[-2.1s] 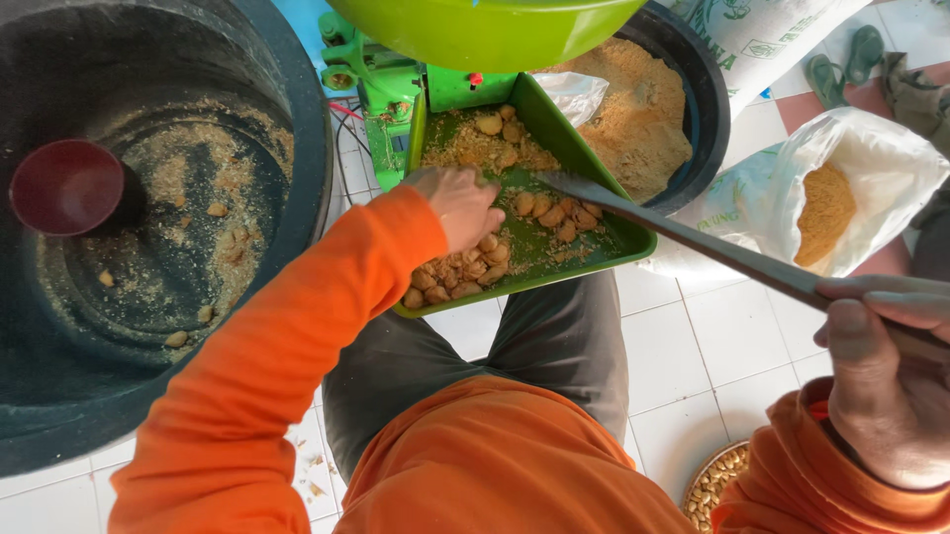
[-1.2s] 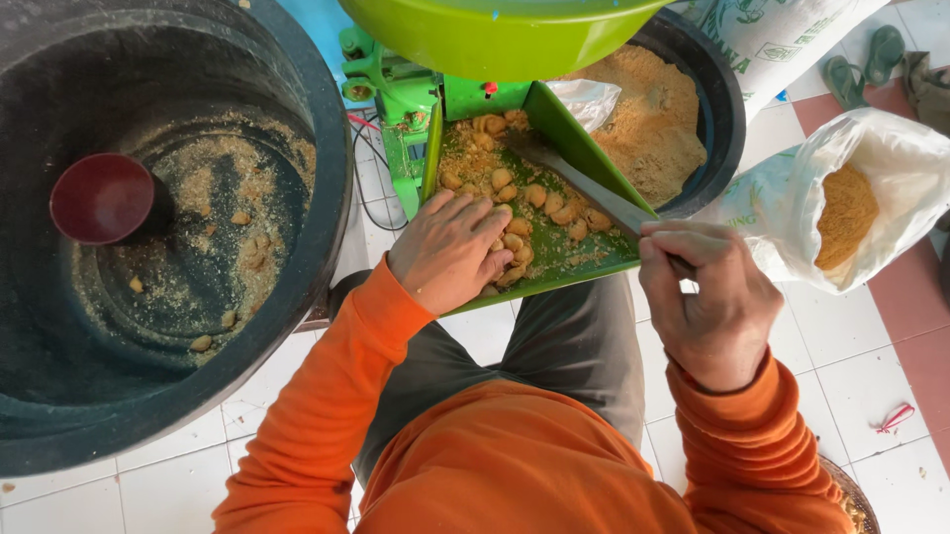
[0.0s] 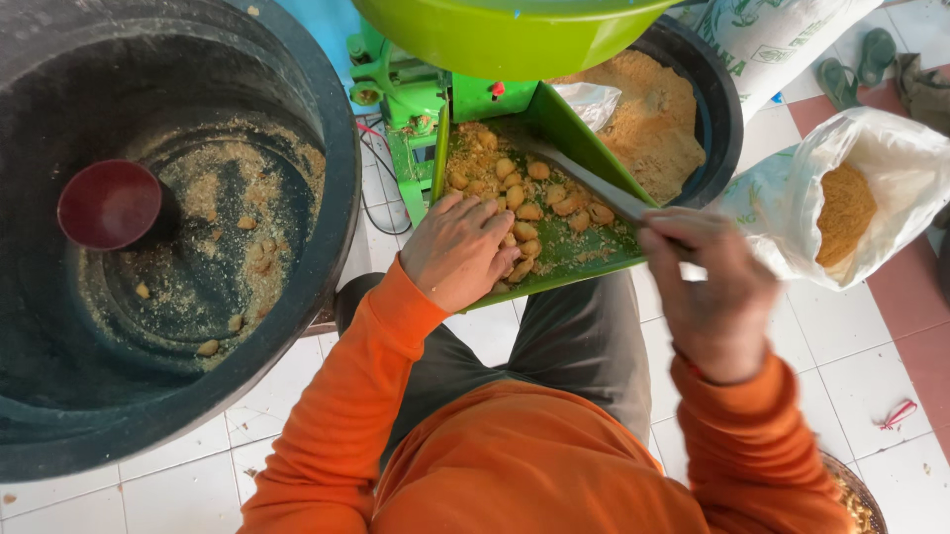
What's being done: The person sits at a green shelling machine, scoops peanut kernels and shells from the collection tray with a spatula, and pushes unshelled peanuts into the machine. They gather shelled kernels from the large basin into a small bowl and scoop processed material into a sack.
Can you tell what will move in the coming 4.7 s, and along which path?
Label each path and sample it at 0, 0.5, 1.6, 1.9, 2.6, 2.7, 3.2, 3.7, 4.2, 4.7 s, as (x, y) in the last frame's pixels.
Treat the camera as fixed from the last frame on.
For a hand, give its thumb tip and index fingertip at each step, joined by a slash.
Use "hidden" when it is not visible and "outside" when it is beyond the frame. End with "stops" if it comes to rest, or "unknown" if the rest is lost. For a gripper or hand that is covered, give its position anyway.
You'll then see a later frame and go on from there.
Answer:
long wooden spatula: (597, 185) (571, 204) (621, 195) (571, 174) (739, 261) (683, 234) (556, 164) (549, 166) (538, 168) (588, 205)
pile of tan peanut pieces: (517, 228) (517, 230) (494, 246) (495, 245) (494, 251) (495, 253) (510, 241) (515, 237) (514, 228) (513, 226)
left hand: (512, 253)/(504, 221) (515, 254)/(505, 221) (497, 186)/(506, 170) (485, 200)/(488, 195) (502, 204)/(517, 197) (500, 212)/(514, 200) (504, 230)/(510, 214) (504, 226)/(507, 216) (502, 239)/(510, 218) (498, 237)/(500, 214)
right hand: (643, 229)/(661, 218) (607, 240)/(625, 230) (687, 248)/(700, 235) (612, 240)/(621, 231) (824, 311)/(839, 294) (774, 293)/(788, 277) (585, 223)/(590, 210) (573, 208)/(569, 179) (577, 220)/(575, 194) (667, 280)/(660, 242)

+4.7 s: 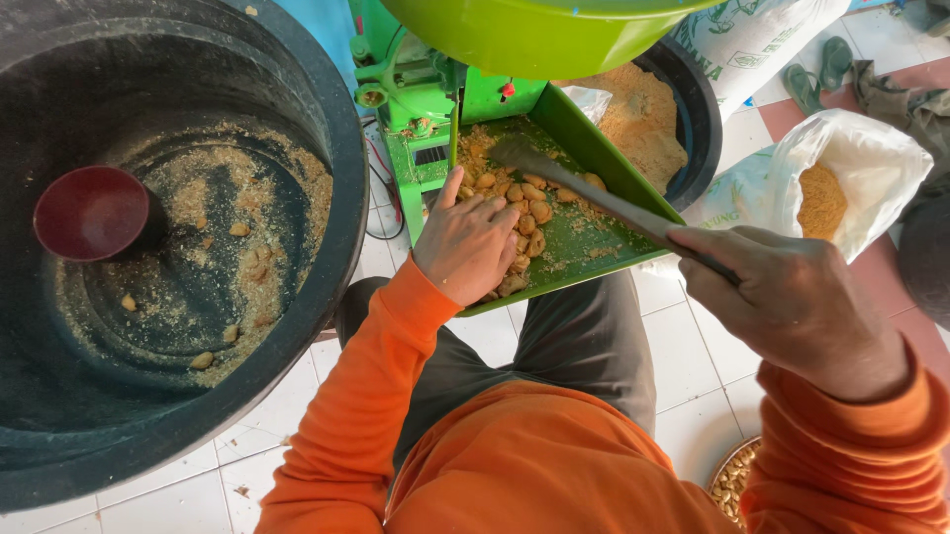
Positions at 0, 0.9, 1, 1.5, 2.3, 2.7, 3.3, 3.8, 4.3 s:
long wooden spatula: (606, 202) (529, 191) (531, 176) (682, 222) (615, 191) (601, 181) (650, 201) (593, 187) (582, 180)
pile of tan peanut pieces: (522, 225) (520, 224) (519, 224) (521, 214) (514, 202) (515, 199) (511, 198) stops
right hand: (687, 272)/(678, 235) (573, 253)/(575, 227) (564, 233)/(567, 211) (787, 309)/(772, 267) (678, 258)/(672, 229) (667, 246)/(664, 219) (716, 269)/(712, 238) (641, 252)/(640, 228) (621, 236)/(621, 214)

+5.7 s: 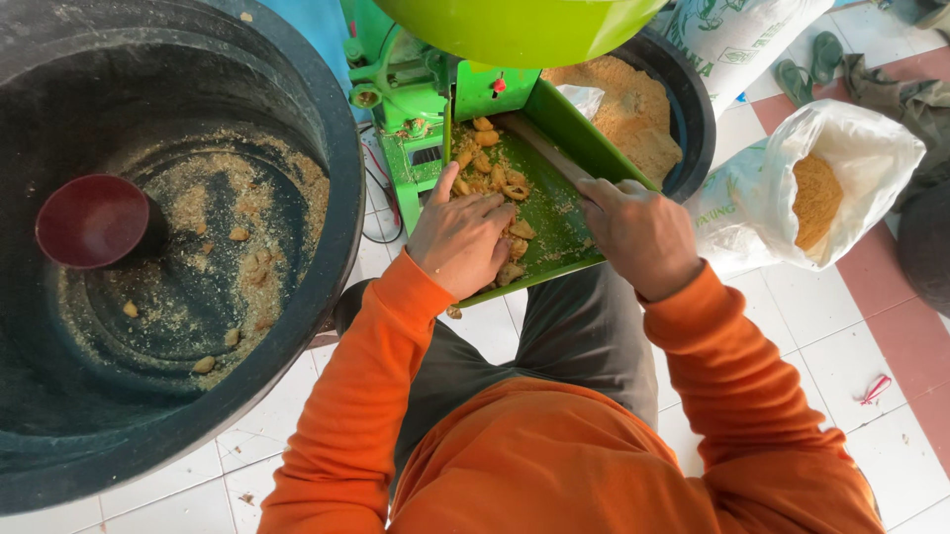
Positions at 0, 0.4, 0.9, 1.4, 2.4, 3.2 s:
long wooden spatula: (554, 157) (607, 191) (554, 173) (730, 188) (699, 245) (564, 179)
pile of tan peanut pieces: (497, 190) (497, 191) (497, 192) (477, 184) (487, 228) (492, 211)
left hand: (503, 242)/(508, 210) (507, 242)/(509, 210) (505, 242)/(508, 208) (579, 262)/(617, 242) (474, 256)/(451, 234) (474, 246)/(462, 249)
right hand: (588, 202)/(586, 183) (681, 245)/(674, 216) (612, 228)/(608, 206) (847, 303)/(841, 277) (791, 295)/(779, 268) (623, 232)/(621, 215)

